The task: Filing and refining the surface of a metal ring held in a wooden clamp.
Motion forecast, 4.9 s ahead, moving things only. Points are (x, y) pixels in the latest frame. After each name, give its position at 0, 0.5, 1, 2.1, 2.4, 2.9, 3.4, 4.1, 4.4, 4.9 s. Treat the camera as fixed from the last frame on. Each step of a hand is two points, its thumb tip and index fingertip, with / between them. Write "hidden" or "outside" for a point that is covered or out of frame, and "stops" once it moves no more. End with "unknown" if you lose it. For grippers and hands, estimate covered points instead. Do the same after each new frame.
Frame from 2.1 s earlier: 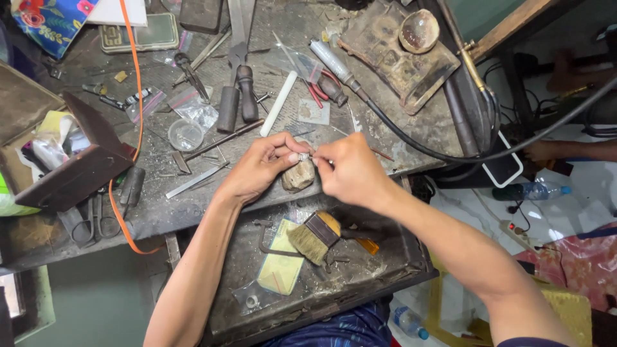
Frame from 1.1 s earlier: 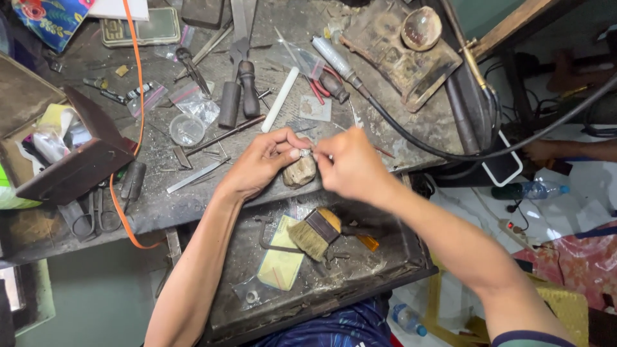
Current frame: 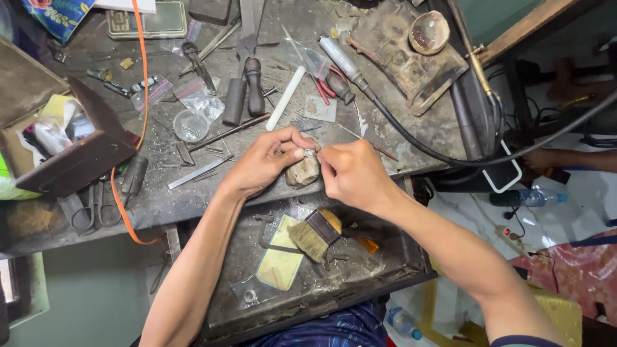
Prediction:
small metal hand tool with dark handle: (320, 154) (322, 156) (337, 163) (322, 157) (329, 161) (341, 156) (346, 159) (340, 167) stops
right hand: (329, 158)/(332, 173) (330, 156)/(332, 170) (322, 159)/(324, 169) (327, 160)/(332, 173) (324, 158)/(329, 171) (327, 151)/(322, 144) (340, 154)/(321, 150) (333, 157)/(325, 147) (326, 163)/(317, 158) (325, 162)/(314, 159)

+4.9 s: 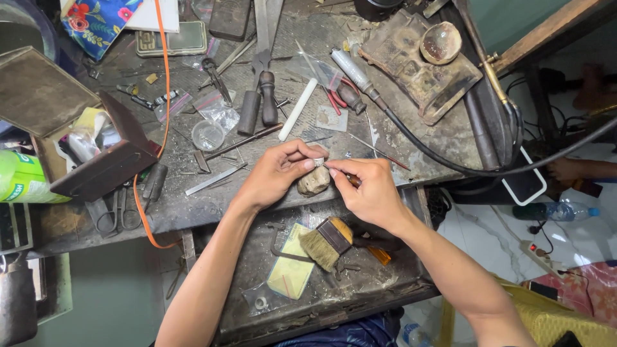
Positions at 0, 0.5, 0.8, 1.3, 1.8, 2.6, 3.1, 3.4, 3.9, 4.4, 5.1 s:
right hand: (335, 171)/(325, 168) (335, 170)/(326, 166) (335, 169)/(326, 167) (335, 167)/(323, 168) (337, 167)/(326, 166) (338, 167)/(326, 165) (335, 166)/(331, 171) (336, 167)/(340, 176) stops

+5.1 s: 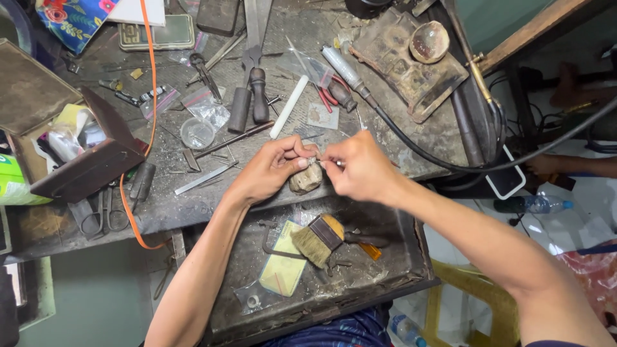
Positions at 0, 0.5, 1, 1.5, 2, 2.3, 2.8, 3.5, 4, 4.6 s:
small metal hand tool with dark handle: (336, 163) (335, 161) (334, 158) (340, 161) (341, 161) (320, 162) (333, 163) (319, 161) (346, 165) (342, 170)
left hand: (307, 160)/(306, 160) (308, 160)/(307, 160) (308, 161)/(307, 159) (308, 161)/(308, 159) (308, 162)/(308, 160) (308, 163)/(307, 161) (308, 163)/(308, 160) (309, 163)/(310, 160) (310, 165)/(314, 156) (307, 162)/(318, 154)
right hand: (325, 167)/(334, 176) (324, 166)/(335, 174) (322, 162)/(332, 170) (325, 163)/(328, 167) (326, 163)/(331, 168) (334, 161)/(346, 175) (327, 164)/(337, 173) (325, 159)/(340, 164) (330, 161)/(326, 163) (328, 166)/(324, 161)

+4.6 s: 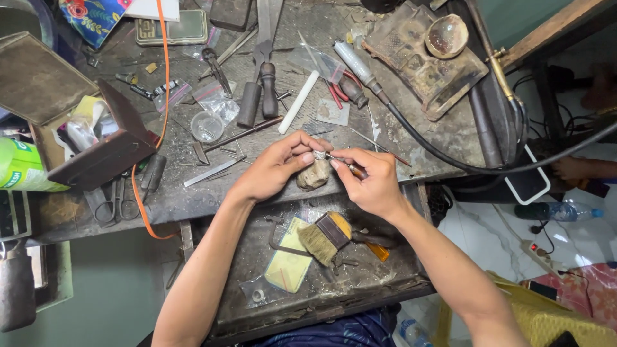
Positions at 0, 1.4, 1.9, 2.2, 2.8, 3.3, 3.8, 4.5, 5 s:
right hand: (336, 161)/(332, 156) (335, 162)/(326, 162) (336, 160)/(325, 160) (335, 159)/(324, 160) (335, 158)/(323, 159) (337, 158)/(336, 161) (334, 159)/(337, 164) (335, 161)/(341, 171) (334, 160)/(339, 171)

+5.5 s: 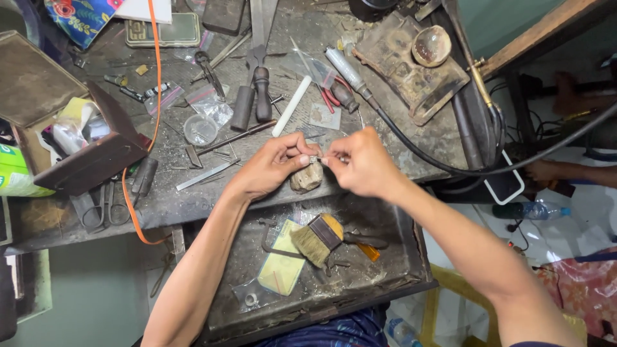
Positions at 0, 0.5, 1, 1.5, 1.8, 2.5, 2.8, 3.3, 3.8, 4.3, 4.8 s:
small metal hand tool with dark handle: (340, 158) (337, 158) (333, 161) (322, 160) (332, 160) (342, 169) stops
right hand: (327, 166)/(334, 173) (324, 162)/(331, 167) (327, 163)/(335, 172) (329, 164)/(335, 175) (326, 165)/(333, 174) (334, 168)/(325, 156) (332, 165)/(326, 163) stops

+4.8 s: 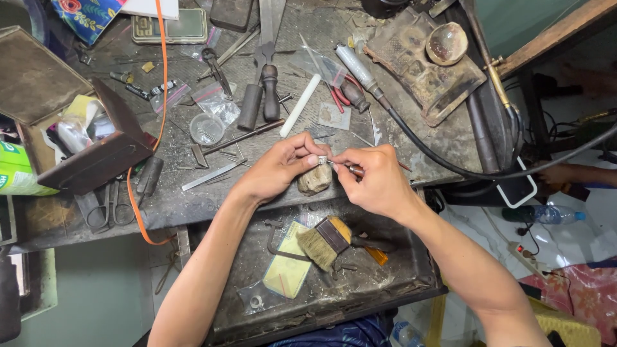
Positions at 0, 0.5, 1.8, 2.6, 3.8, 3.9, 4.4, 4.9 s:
small metal hand tool with dark handle: (352, 169) (353, 168) (345, 165) (345, 166) (341, 167) (332, 162) (347, 165) (339, 162)
right hand: (339, 165)/(334, 166) (339, 163)/(335, 165) (339, 167)/(344, 173) (338, 167)/(344, 175) (340, 166)/(344, 176) (338, 163)/(342, 173) (338, 168)/(344, 174) (336, 163)/(344, 169)

